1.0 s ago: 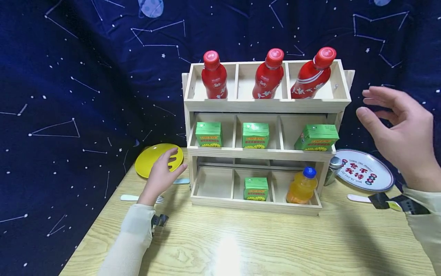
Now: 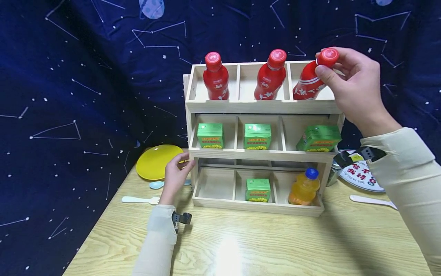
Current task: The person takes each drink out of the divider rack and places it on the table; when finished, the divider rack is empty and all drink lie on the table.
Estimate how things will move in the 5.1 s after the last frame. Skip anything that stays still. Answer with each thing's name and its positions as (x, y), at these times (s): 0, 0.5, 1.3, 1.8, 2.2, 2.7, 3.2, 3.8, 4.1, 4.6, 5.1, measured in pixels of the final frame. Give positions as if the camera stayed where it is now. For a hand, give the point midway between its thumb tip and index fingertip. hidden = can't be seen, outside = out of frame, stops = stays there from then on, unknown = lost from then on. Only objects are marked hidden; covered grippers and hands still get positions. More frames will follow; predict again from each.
red cola bottle with white stripes: (313, 77) (325, 66) (392, 101) (393, 151) (379, 178) (358, 186) (342, 186) (338, 185) (338, 186) stops
right hand: (323, 62) (340, 42) (417, 64) (414, 119) (392, 153) (369, 167) (354, 170) (348, 170) (349, 171) (359, 151) (338, 105)

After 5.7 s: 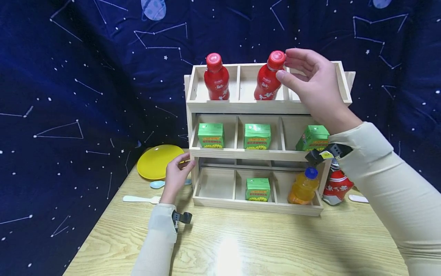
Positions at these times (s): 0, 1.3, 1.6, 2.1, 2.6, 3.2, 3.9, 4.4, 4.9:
red cola bottle: (269, 79) (302, 86) (317, 118) (351, 165) (359, 192) (345, 200) (346, 201) (344, 209) (344, 209)
right hand: (286, 65) (315, 53) (332, 88) (368, 138) (374, 171) (359, 184) (360, 180) (354, 161) (307, 128)

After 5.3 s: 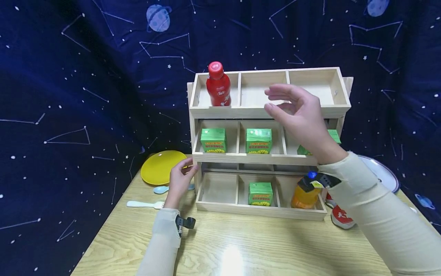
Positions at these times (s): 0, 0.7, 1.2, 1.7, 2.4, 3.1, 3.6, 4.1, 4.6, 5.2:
red cola bottle: (218, 86) (218, 86) (222, 84) (241, 78) (280, 124) (323, 182) (363, 217) (370, 211) (376, 206) (375, 205)
right hand: (271, 98) (217, 71) (221, 65) (244, 50) (288, 92) (337, 160) (383, 197) unknown

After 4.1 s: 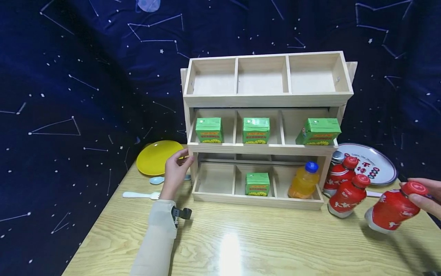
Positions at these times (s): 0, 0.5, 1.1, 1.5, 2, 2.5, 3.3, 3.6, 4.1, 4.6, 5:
red cola bottle: (371, 206) (378, 200) (379, 202) (370, 210) stops
green tea carton: (318, 132) (318, 132) (318, 132) (318, 132) (318, 132) (318, 132) (316, 131) (320, 127) (334, 142) (351, 183) (371, 210)

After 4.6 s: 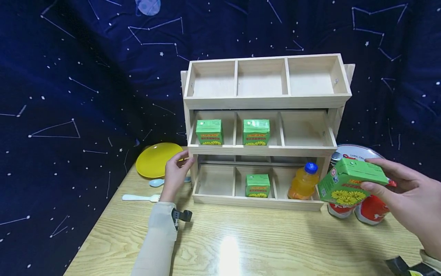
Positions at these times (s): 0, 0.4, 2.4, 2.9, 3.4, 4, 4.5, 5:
green tea carton: (351, 183) (371, 210) hidden (418, 216) stops
right hand: (369, 170) (387, 197) unknown

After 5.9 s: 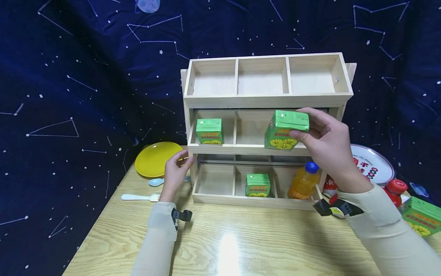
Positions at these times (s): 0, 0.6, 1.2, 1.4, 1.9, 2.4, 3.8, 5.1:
green tea carton: (286, 130) (316, 169) (337, 207) (346, 213) (357, 219) (352, 223) (354, 226) (354, 226)
right hand: (297, 122) (328, 160) (349, 197) (358, 204) (367, 213) (363, 218) (318, 189) (224, 127)

